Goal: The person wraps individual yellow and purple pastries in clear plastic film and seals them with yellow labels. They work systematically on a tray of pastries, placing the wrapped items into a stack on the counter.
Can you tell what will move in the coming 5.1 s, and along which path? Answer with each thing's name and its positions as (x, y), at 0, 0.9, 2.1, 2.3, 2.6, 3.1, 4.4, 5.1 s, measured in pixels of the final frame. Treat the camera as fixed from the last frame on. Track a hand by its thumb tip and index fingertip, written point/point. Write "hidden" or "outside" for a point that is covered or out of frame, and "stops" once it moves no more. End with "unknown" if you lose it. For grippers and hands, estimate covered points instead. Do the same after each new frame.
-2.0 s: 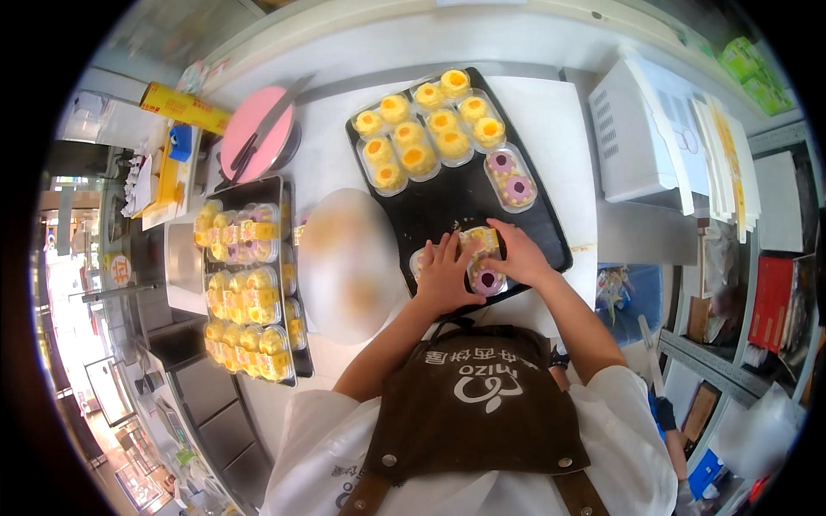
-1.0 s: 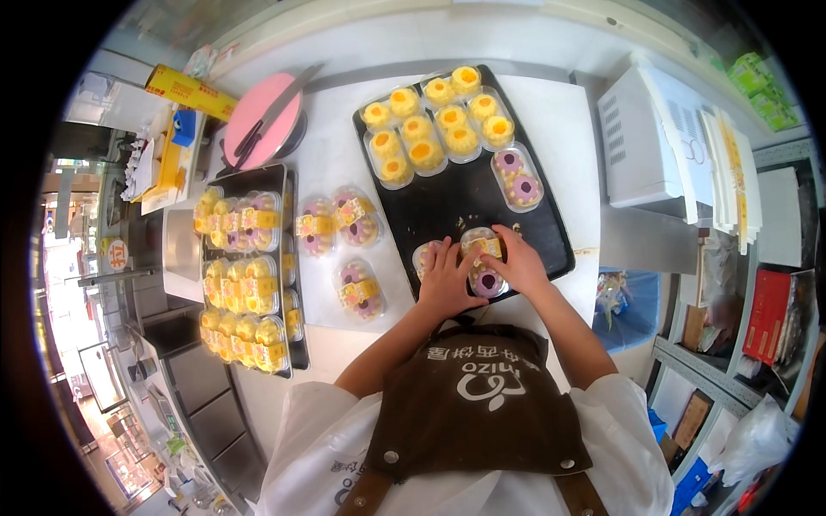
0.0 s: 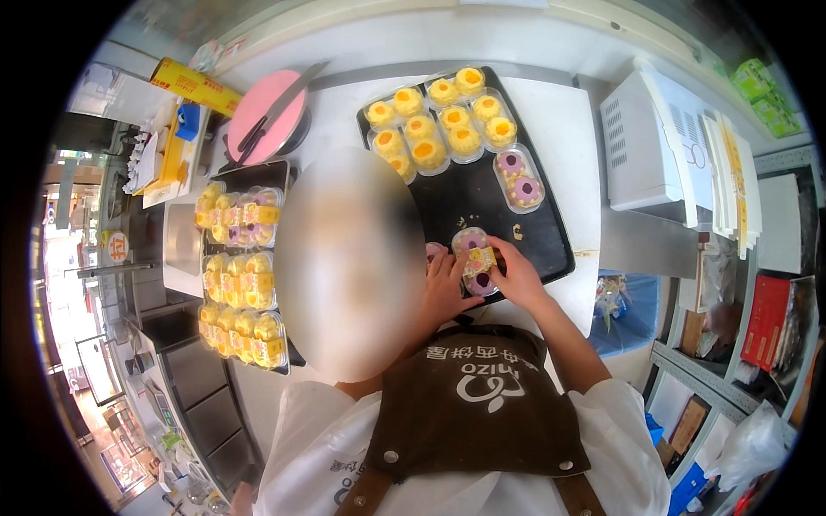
clear box of purple pastries with yellow label: hidden hidden (414, 205) (472, 217) (535, 240) (507, 249) (521, 253) (521, 253)
left hand: (481, 299)/(466, 252) (373, 287)/(331, 263) (419, 210)/(387, 171) (474, 224)/(448, 177) (544, 250)/(512, 206) (523, 273)/(497, 243) (526, 305)/(522, 288) (540, 315)/(535, 298)
right hand: (493, 270)/(491, 240) (495, 265)/(495, 242) (535, 249)/(535, 235) (525, 251)/(526, 235) (547, 250)/(544, 237) (516, 248)/(510, 238) (666, 199)/(680, 185) (689, 209)/(703, 201)

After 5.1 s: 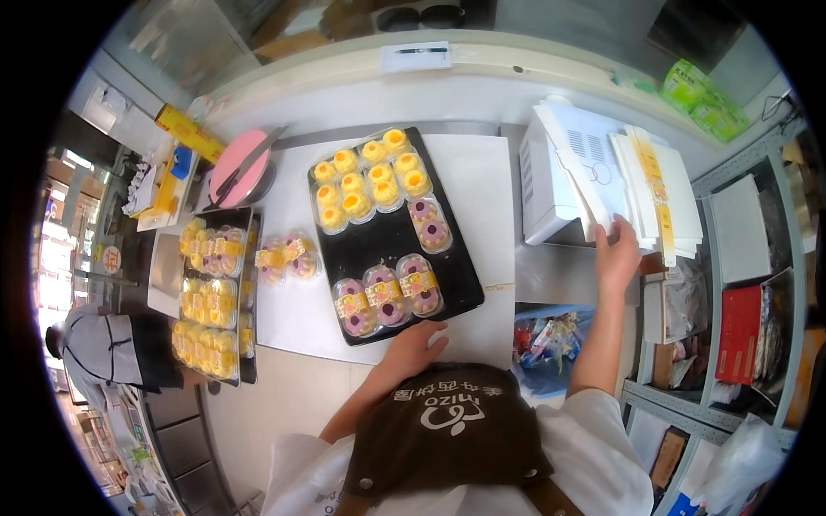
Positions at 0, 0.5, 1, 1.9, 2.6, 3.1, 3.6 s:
yellow label strip with white back: (577, 172) (563, 158) (387, 293) (410, 326) (418, 331) (419, 340) (428, 342)
left hand: (445, 341)/(443, 327) (449, 338)/(448, 322) (335, 259)/(346, 244) (319, 270)/(337, 276) (397, 290)/(397, 285) (418, 319)/(420, 304) (418, 329)/(415, 321)
right hand: (600, 229)/(617, 218) (597, 228)/(589, 224) (477, 318)/(467, 303) (495, 295)/(461, 293) (438, 337)/(444, 339) stops

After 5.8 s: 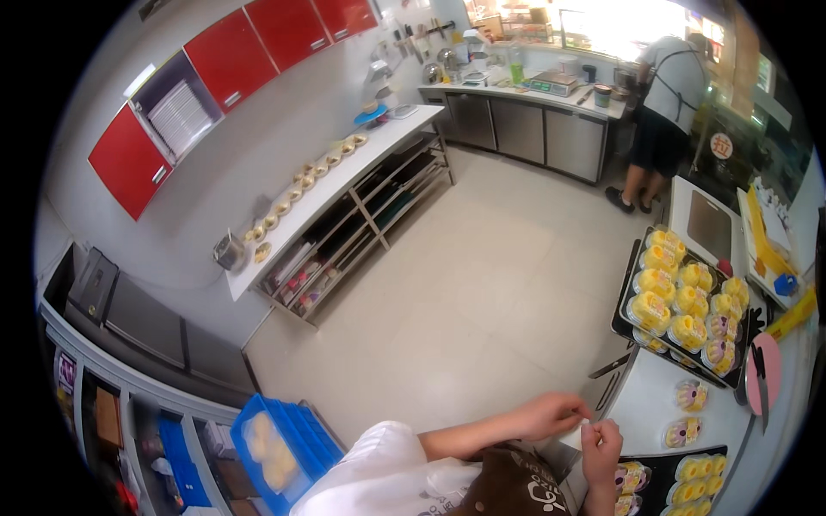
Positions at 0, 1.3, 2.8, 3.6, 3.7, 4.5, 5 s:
yellow label strip with white back: (580, 432) (570, 423) outside outside outside outside outside
left hand: (578, 420)/(586, 416) (560, 431)/(585, 408) outside outside outside outside outside
right hand: (584, 428)/(591, 439) (578, 417)/(579, 426) outside outside outside outside outside

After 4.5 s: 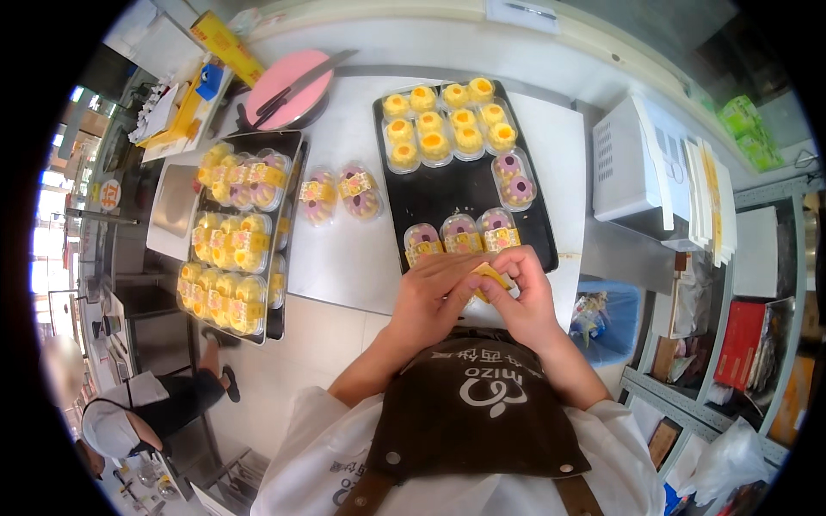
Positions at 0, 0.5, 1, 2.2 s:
yellow label strip with white back: (488, 280) (494, 255) (517, 244) (502, 245)
left hand: (477, 278)/(484, 255) (489, 263)/(471, 209) (507, 278)/(509, 234) (498, 261)/(504, 242)
right hand: (482, 282)/(490, 265) (504, 294)/(504, 282) (523, 284)/(514, 256) (512, 267)/(509, 254)

